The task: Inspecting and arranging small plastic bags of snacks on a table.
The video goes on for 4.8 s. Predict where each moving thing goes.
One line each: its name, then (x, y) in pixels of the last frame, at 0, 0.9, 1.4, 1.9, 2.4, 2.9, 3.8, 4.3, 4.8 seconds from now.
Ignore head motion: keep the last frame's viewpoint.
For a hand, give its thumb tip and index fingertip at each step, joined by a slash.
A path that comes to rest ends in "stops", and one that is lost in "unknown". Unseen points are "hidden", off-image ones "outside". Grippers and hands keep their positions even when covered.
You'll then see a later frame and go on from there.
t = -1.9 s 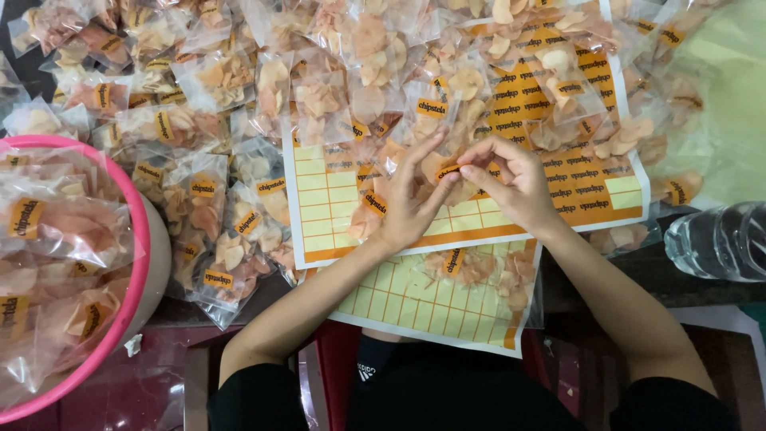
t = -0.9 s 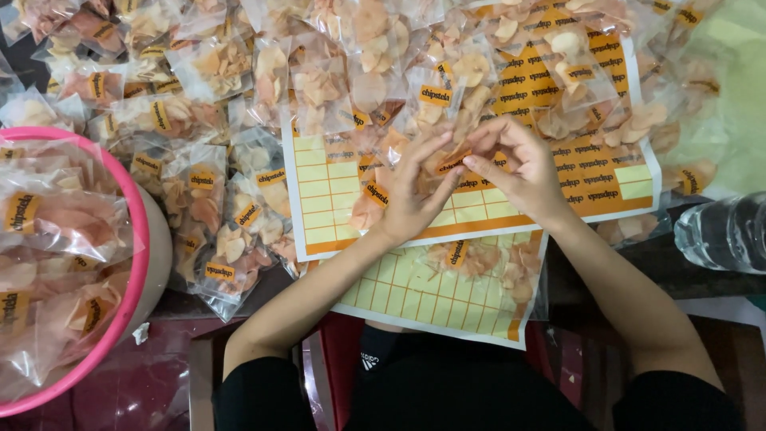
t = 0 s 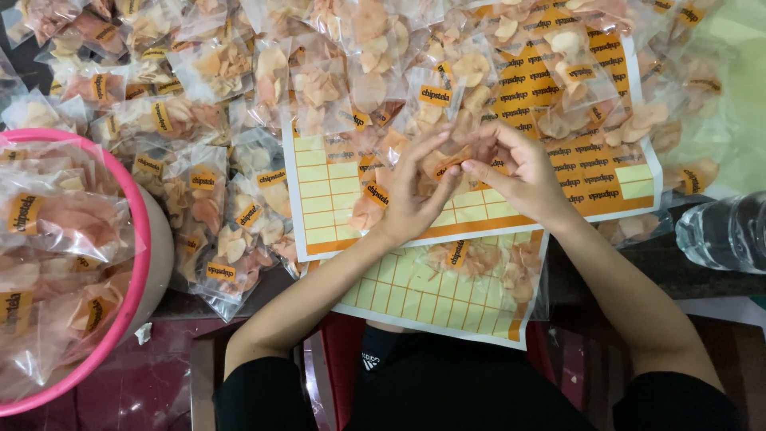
left hand: (461, 168)/(451, 132) (461, 167)/(448, 122) (462, 172)/(450, 127) (462, 173)/(453, 128) (456, 168)/(455, 128) (453, 165)/(453, 125) (443, 182)/(452, 129) (444, 181)/(455, 122) (446, 173)/(454, 122)

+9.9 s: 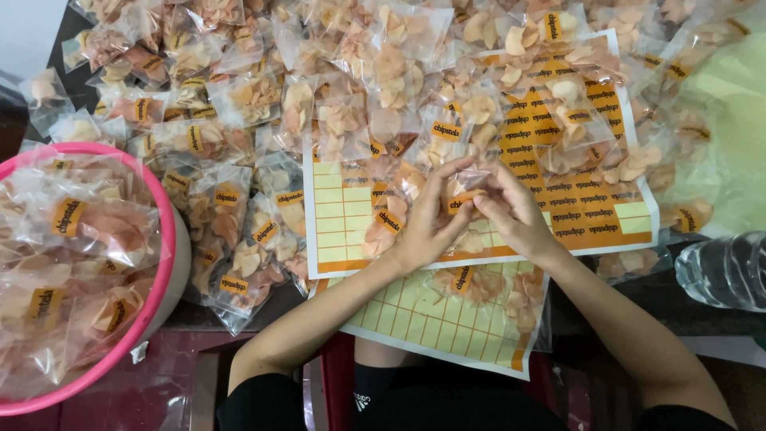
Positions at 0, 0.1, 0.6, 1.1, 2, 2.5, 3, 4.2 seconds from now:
clear snack bag with orange label: (466, 199) (465, 200) (467, 200) (466, 200) (467, 200) (466, 198) (469, 198) (423, 274)
left hand: (468, 201)/(468, 156) (468, 200)/(468, 156) (456, 197)/(465, 158) (465, 200)/(468, 154) (467, 197)/(472, 153) (467, 192)/(475, 152) (466, 192)/(481, 150) (429, 283)/(437, 239)
right hand: (479, 201)/(467, 174) (477, 198)/(465, 172) (472, 205)/(468, 172) (479, 200)/(472, 158) (478, 205)/(471, 160) (476, 207)/(470, 156) (482, 202)/(474, 153) (433, 280)/(421, 224)

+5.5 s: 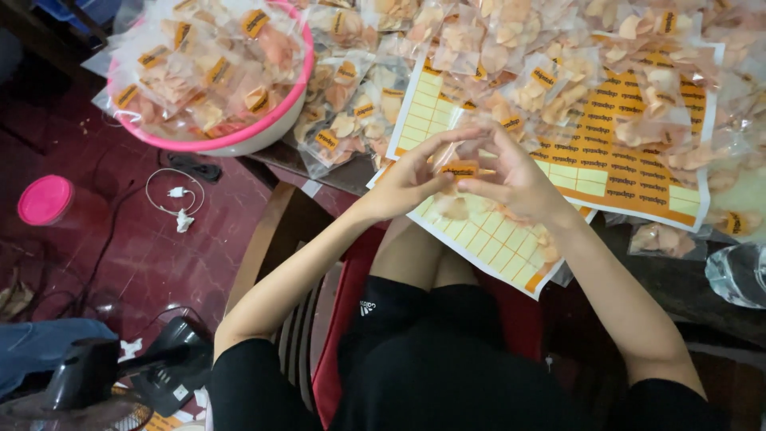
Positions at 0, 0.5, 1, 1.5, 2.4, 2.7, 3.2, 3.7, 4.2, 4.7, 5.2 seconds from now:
clear snack bag with orange label: (458, 169) (489, 120) (525, 101) (529, 96) (524, 103) (525, 102) (524, 102) (526, 103) stops
left hand: (457, 175)/(480, 130) (483, 120)/(514, 77) (517, 98)/(555, 55) (522, 99)/(553, 54) (524, 102)/(552, 61) (522, 102)/(549, 71) (520, 103)/(551, 68) (517, 109)/(552, 69) (524, 107)/(558, 67) (523, 108)/(555, 68) (522, 103)/(557, 60)
right hand: (459, 181)/(458, 128) (495, 130)/(500, 77) (535, 112)/(559, 54) (526, 114)/(543, 62) (533, 119)/(539, 69) (538, 111)/(536, 66) (540, 110)/(537, 66) (532, 105)/(541, 61) (536, 108)/(543, 48) (537, 109)/(545, 52) (538, 110)/(554, 48)

